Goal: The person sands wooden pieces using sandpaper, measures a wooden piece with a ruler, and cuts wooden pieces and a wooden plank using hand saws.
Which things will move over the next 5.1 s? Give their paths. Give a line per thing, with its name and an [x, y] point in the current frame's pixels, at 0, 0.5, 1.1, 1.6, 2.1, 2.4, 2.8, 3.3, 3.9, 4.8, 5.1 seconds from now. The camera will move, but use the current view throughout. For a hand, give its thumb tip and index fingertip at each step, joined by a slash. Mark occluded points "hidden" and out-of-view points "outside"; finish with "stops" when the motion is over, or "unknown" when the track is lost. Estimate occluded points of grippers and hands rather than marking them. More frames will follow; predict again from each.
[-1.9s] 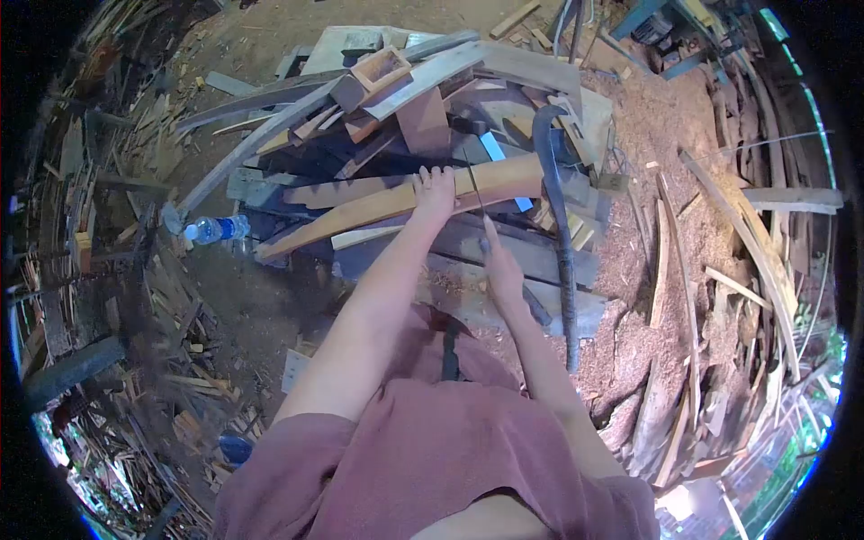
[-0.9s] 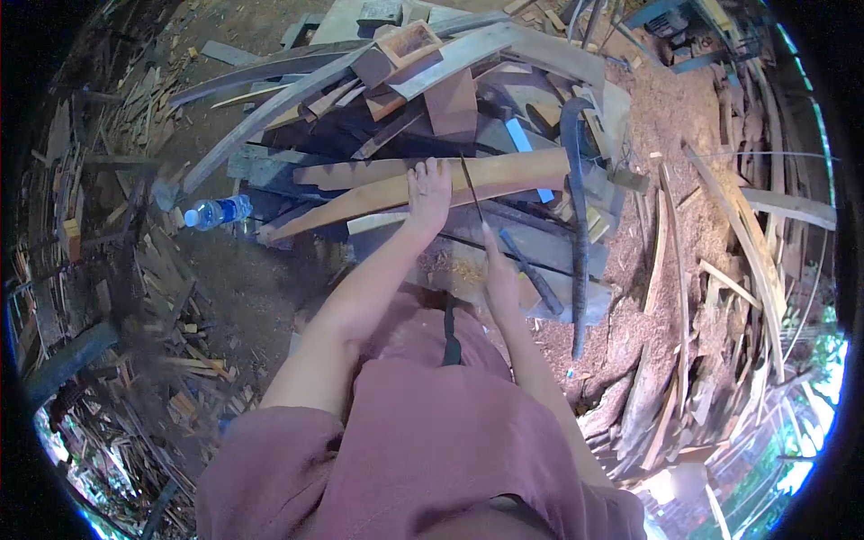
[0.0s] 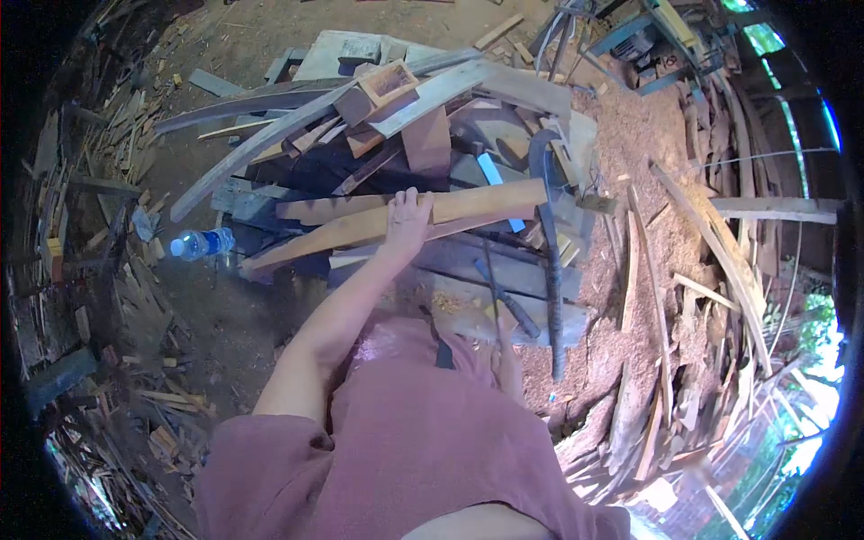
hand saw: [495, 297] [497, 240] [480, 236] [479, 230] [474, 233] [487, 242] [480, 211] [478, 219] [481, 252] [488, 242] [482, 204]
curved tapered wooden plank: [400, 219] [435, 206] [427, 205] [427, 204] [430, 205] [435, 203] [436, 204] [436, 203] [439, 204] [456, 202] [459, 203]
left hand: [431, 227]/[432, 194] [455, 214]/[456, 183] [434, 208]/[436, 195] [434, 205]/[434, 195] [434, 210]/[435, 193] [435, 210]/[436, 194] [436, 205]/[436, 196] [435, 212]/[436, 195] [435, 218]/[438, 192] [459, 211]/[462, 189] [460, 209]/[462, 190]
right hand: [495, 347]/[501, 320] [501, 290]/[508, 259] [487, 282]/[488, 246] [482, 272]/[486, 237] [475, 282]/[478, 245] [490, 285]/[501, 248] [484, 255]/[492, 229] [484, 265]/[491, 235] [488, 299]/[495, 271] [488, 271]/[495, 249] [485, 239]/[491, 218]

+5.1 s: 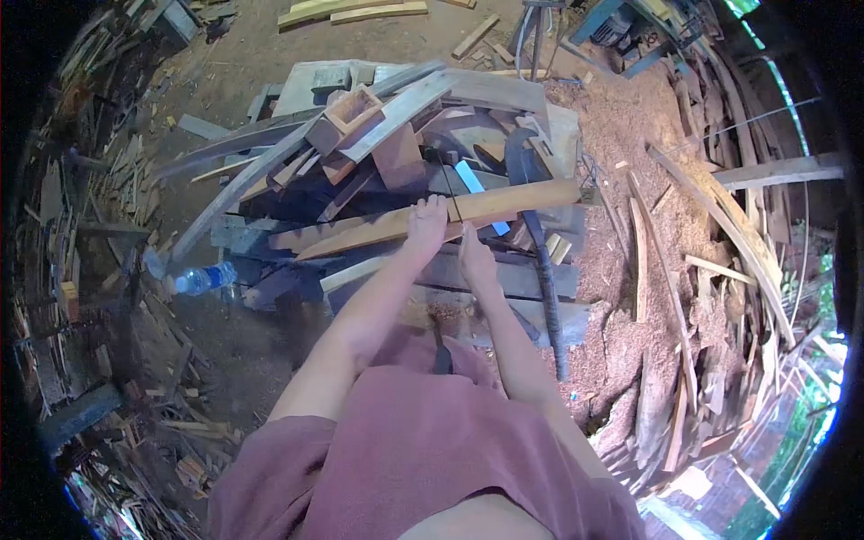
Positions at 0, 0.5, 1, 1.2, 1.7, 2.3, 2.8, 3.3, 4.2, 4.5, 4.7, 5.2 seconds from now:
hand saw: [459, 213] [460, 218] [460, 223] [458, 218] [448, 242] [445, 227] [442, 230] [444, 235] [437, 263] [435, 257] [433, 254] [425, 256]
left hand: [439, 221]/[439, 202] [441, 216]/[440, 203] [441, 218]/[440, 206] [440, 228]/[437, 200] [406, 238]/[397, 208] stops
right hand: [465, 247]/[470, 226] [465, 250]/[470, 231] [465, 258]/[471, 238] [465, 251]/[470, 233] [456, 279]/[461, 256] [451, 263]/[456, 243] [449, 265]/[455, 249] [450, 271]/[456, 251] [444, 300]/[450, 279] [442, 292]/[447, 271] [444, 293]/[447, 275] [439, 306]/[441, 283]

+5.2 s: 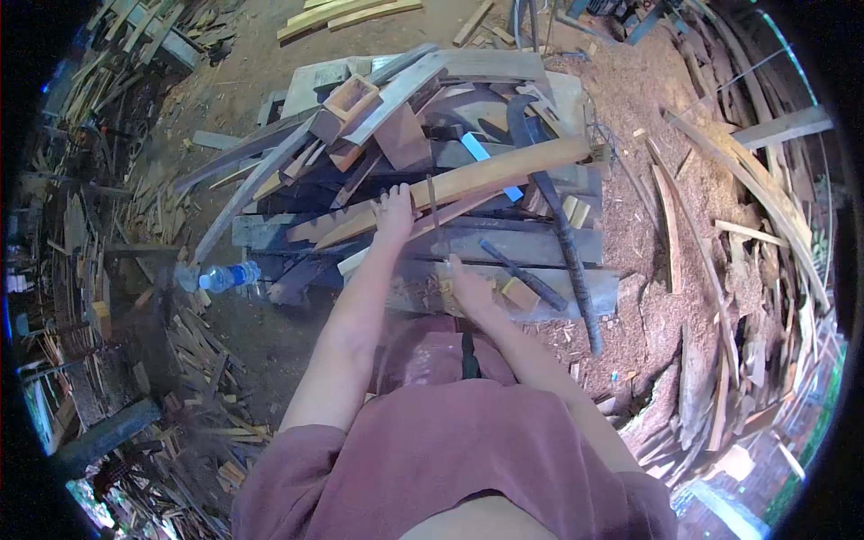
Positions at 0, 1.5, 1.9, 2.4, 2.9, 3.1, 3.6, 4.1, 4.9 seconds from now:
hand saw: [437, 229] [460, 247] [477, 242] [459, 236] [452, 233] [450, 233] [446, 233] stops
right hand: [457, 279]/[457, 256] [480, 289]/[484, 276] [500, 284]/[502, 267] [487, 282]/[487, 254] [479, 280]/[470, 248] [475, 277]/[464, 244] stops

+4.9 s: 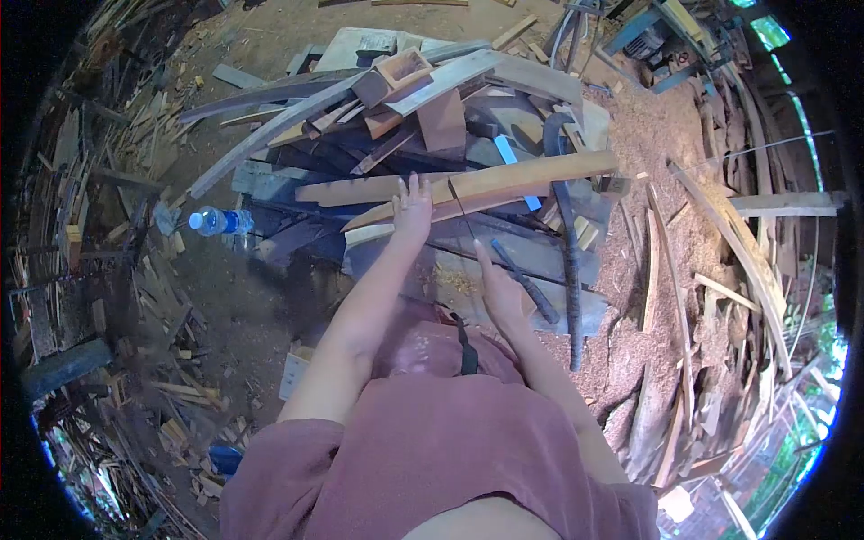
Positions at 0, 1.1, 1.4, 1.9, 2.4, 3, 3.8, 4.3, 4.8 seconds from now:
hand saw: [468, 227] [461, 210] [461, 213] [460, 211] [567, 285] [565, 301] [573, 223] [535, 197] [533, 194]
curved tapered wooden plank: [478, 182] [482, 182] [482, 182] [482, 183] [485, 183] [438, 177] [420, 184] [429, 178] [431, 175]
left hand: [429, 210]/[424, 181] [430, 209]/[425, 182] [430, 209]/[425, 180] [429, 208]/[425, 182] [474, 204]/[464, 167] [404, 201]/[403, 171] [519, 162]/[507, 154] [516, 159]/[506, 161] [515, 159]/[506, 161]
right hand: [484, 270]/[481, 238] [479, 260]/[475, 228] [481, 263]/[477, 228] [478, 260]/[475, 225] [556, 324]/[569, 302] [557, 338]/[571, 321] [560, 263]/[571, 248] [536, 232]/[545, 223] [535, 230]/[539, 225]

